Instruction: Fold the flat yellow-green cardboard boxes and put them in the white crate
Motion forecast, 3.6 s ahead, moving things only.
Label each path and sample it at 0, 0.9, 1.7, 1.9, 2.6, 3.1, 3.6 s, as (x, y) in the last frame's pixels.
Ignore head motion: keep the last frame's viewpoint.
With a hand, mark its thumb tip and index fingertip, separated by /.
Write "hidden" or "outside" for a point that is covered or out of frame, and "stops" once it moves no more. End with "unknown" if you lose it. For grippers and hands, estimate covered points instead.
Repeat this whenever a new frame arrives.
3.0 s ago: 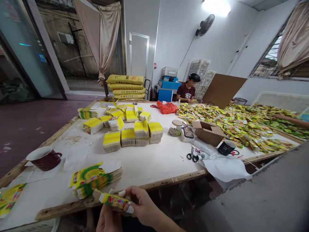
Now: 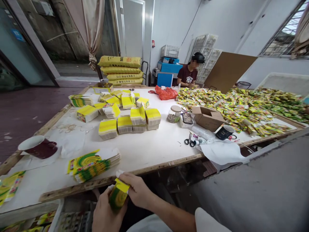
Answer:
yellow-green cardboard box: (119, 195) (109, 210) (109, 199) (111, 194) outside hidden hidden
yellow-green cardboard box: (87, 161) (87, 161) (87, 161) (87, 161) (87, 161) (87, 161) outside
left hand: (124, 197)/(113, 188) (114, 219)/(106, 201) (100, 205)/(96, 197) (104, 202)/(100, 194) outside outside outside/(62, 221)
right hand: (123, 190)/(110, 182) (120, 207)/(109, 212) (118, 200)/(115, 197) (117, 196)/(116, 173) (102, 186)/(100, 173) (98, 162)/(99, 156) outside/(82, 231)

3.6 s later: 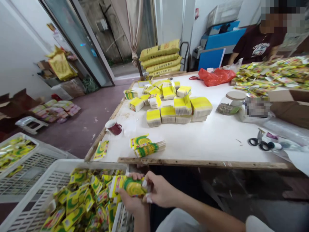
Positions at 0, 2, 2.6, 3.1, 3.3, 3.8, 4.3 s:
yellow-green cardboard box: (129, 188) (155, 185) (159, 186) (153, 182) stops
right hand: (146, 202)/(146, 188) (166, 169)/(154, 176) (155, 185)/(149, 171) (162, 179)/(151, 165) (165, 180)/(156, 180) (163, 183)/(153, 178) (162, 183)/(156, 178)

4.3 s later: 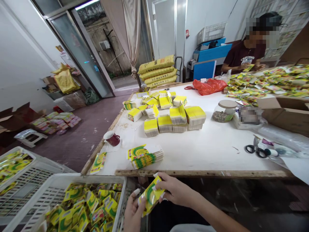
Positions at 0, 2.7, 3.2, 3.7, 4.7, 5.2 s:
yellow-green cardboard box: (139, 152) (123, 208) (123, 212) (134, 197) (142, 195) (152, 199)
right hand: (161, 197)/(153, 192) (142, 229)/(138, 207) (139, 229)/(136, 212) (140, 205)/(148, 200) (153, 200)/(147, 201) (154, 178)/(152, 188)

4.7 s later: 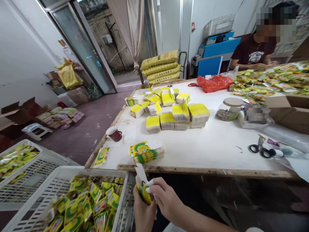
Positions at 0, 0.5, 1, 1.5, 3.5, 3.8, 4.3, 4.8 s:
yellow-green cardboard box: (144, 189) (153, 192) (150, 188) (152, 188) (152, 191) (154, 194) (136, 199) (95, 197)
left hand: (153, 192)/(140, 181) (162, 194)/(146, 183) (157, 189)/(141, 179) (158, 190)/(142, 178) (157, 195)/(151, 183) (160, 200)/(153, 182) (142, 200)/(128, 186) (114, 199)/(92, 202)
right hand: (154, 194)/(148, 195) (155, 174)/(153, 182) (165, 173)/(149, 178) (166, 178)/(149, 175) (160, 195)/(147, 183) (161, 199)/(154, 195) (140, 200)/(130, 194) (143, 154)/(141, 146)

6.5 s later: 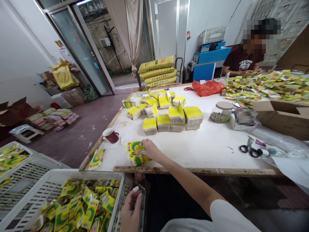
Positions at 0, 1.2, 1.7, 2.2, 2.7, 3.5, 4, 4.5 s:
yellow-green cardboard box: (137, 147) (125, 193) (129, 193) (130, 191) (136, 188) (143, 188) (149, 190) (144, 190)
left hand: (140, 195)/(137, 191) (123, 189)/(123, 179) unknown
right hand: (144, 153)/(141, 146) (142, 196)/(139, 185) (146, 197)/(144, 187) (142, 203)/(141, 182) (146, 190)/(143, 187) (153, 191)/(143, 186) (150, 175)/(151, 178) (156, 178)/(144, 181)

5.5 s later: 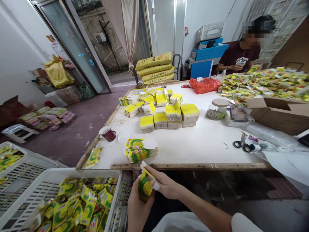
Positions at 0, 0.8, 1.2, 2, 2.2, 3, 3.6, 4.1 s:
yellow-green cardboard box: (136, 144) (136, 144) (136, 144) (136, 144) (136, 144) (135, 145) (125, 160) (117, 190)
left hand: (151, 189)/(142, 177) (152, 190)/(147, 176) (151, 191)/(146, 178) (138, 182)/(134, 178) (139, 181)/(135, 176) (115, 196)/(107, 197) (127, 181)/(129, 170) (115, 186)/(126, 179)
right hand: (149, 179)/(142, 164) (152, 189)/(141, 176) (155, 190)/(148, 188) (155, 185)/(148, 183) (153, 185)/(147, 168) (143, 149)/(143, 145) (142, 165)/(141, 158) (134, 211)/(140, 187)

